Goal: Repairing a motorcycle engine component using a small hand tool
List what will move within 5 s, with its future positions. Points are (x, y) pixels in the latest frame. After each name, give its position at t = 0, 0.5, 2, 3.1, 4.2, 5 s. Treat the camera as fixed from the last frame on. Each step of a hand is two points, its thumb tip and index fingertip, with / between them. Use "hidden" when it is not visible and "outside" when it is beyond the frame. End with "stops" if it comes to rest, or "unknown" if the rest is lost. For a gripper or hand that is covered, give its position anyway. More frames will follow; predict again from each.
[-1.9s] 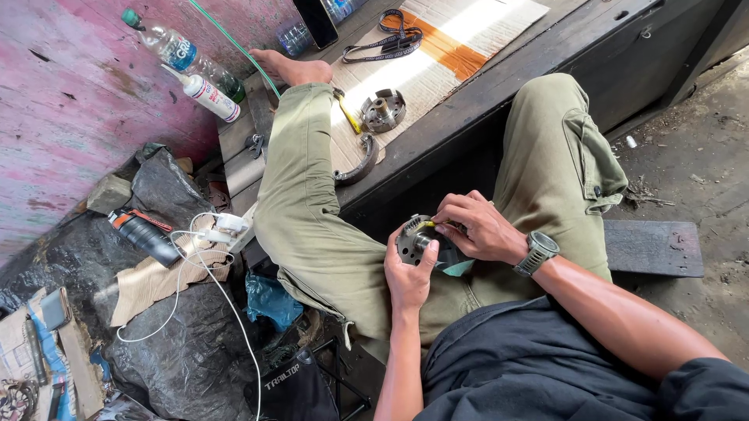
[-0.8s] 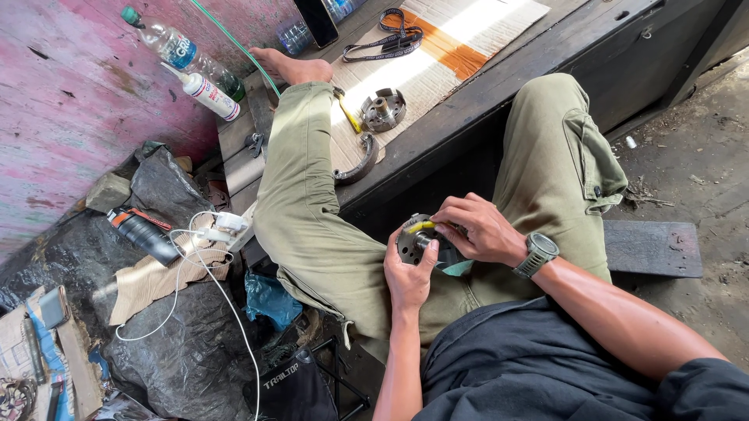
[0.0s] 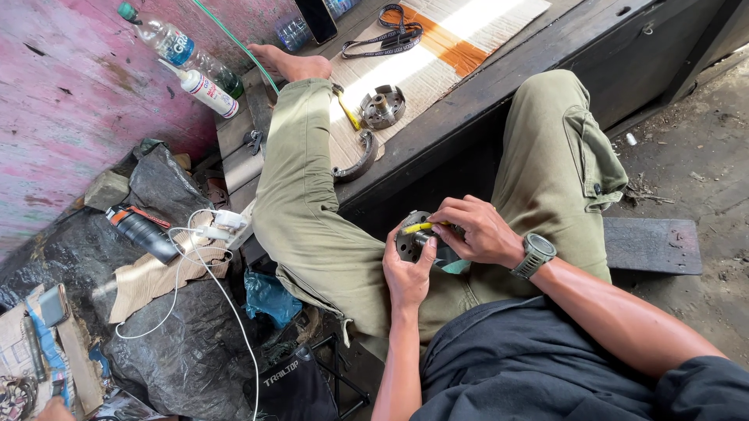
round perforated metal clutch housing: (415, 237) (413, 237) (406, 234) stops
yellow-handled wire brush: (432, 225) (438, 215) (441, 208) stops
left hand: (436, 238)/(413, 221) (436, 237)/(413, 220) (427, 236)/(398, 221) (432, 237)/(397, 220) (416, 236)/(383, 228) (422, 238)/(388, 231)
right hand: (435, 225)/(432, 224) (439, 218)/(439, 218) (443, 211)/(444, 208) stops

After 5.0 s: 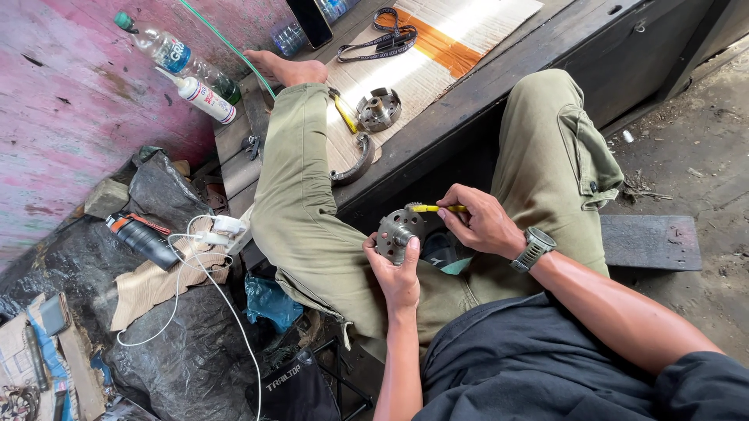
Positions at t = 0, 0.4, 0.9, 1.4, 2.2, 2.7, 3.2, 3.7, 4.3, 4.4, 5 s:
yellow-handled wire brush: (438, 208) (438, 204) (446, 206) (449, 200) (445, 208) (446, 206) (454, 194) (443, 209) (445, 207) (451, 200) (445, 206)

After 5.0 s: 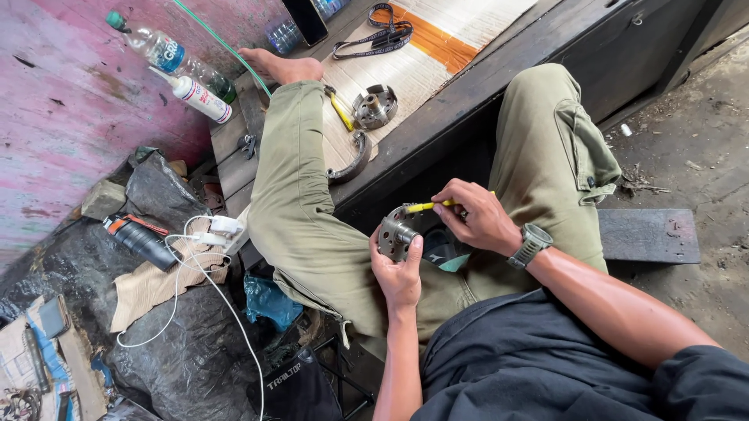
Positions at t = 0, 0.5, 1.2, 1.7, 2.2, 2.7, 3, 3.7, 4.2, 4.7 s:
round perforated metal clutch housing: (399, 233) (398, 233) (400, 230) (401, 232) (388, 232) (392, 232) (391, 233) (382, 230) (387, 230) (388, 230)
yellow-handled wire brush: (441, 203) (434, 204) (435, 204) (433, 209) (432, 211) (432, 209) (432, 207) (437, 202) (430, 214) (432, 210)
left hand: (423, 237)/(389, 225) (423, 237)/(385, 228) (427, 236)/(396, 221) (425, 235)/(393, 223) (411, 234)/(379, 228) (416, 234)/(382, 229) (410, 234)/(377, 229) (396, 233)/(365, 233) (409, 233)/(374, 232) (410, 234)/(374, 234)

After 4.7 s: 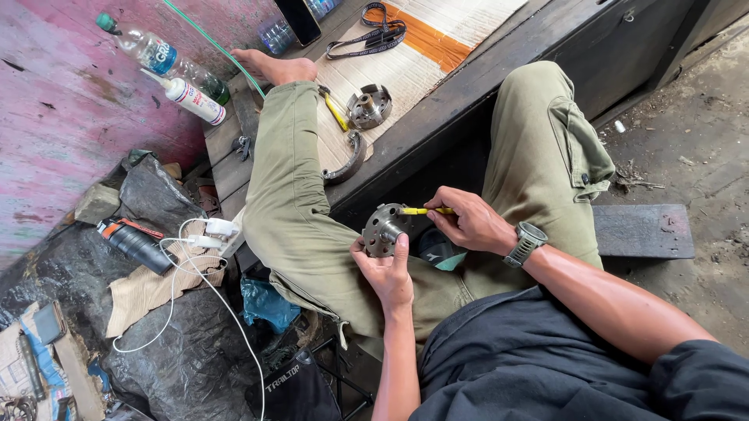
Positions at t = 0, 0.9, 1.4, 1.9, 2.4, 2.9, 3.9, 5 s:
left hand: (407, 234)/(371, 234) (394, 234)/(364, 226) (397, 234)/(366, 226) (392, 234)/(362, 227) (395, 235)/(367, 227) (390, 234)/(363, 226) (396, 234)/(368, 226) (406, 234)/(373, 226)

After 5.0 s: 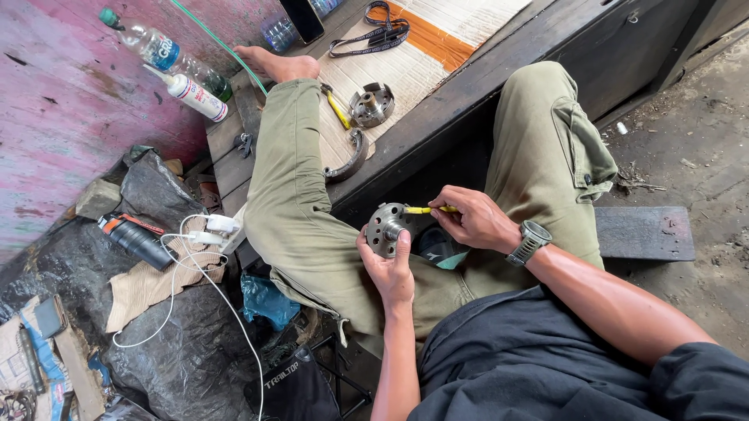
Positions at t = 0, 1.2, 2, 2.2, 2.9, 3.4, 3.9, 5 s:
round perforated metal clutch housing: (387, 229) (392, 229) (394, 231) (401, 231) (408, 233) stops
left hand: (407, 232)/(374, 223) (417, 231)/(384, 221) (419, 232)/(388, 221) (423, 233)/(392, 219) (433, 234)/(404, 218) (438, 235)/(408, 217) (438, 235)/(406, 221) (433, 235)/(400, 220)

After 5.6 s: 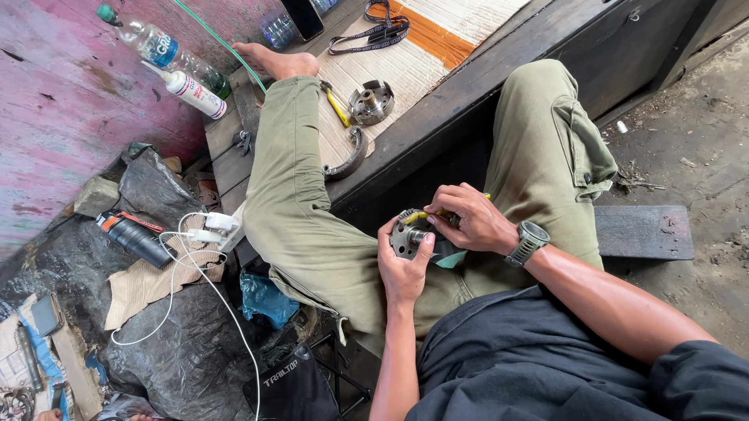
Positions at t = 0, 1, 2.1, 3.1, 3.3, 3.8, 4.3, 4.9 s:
round perforated metal clutch housing: (411, 235) (395, 229) stops
left hand: (436, 235)/(405, 217) (402, 228)/(377, 220) (412, 228)/(386, 222) (424, 228)/(400, 218) (412, 228)/(392, 218) (414, 229)/(393, 216) (427, 232)/(394, 219) (421, 229)/(394, 221)

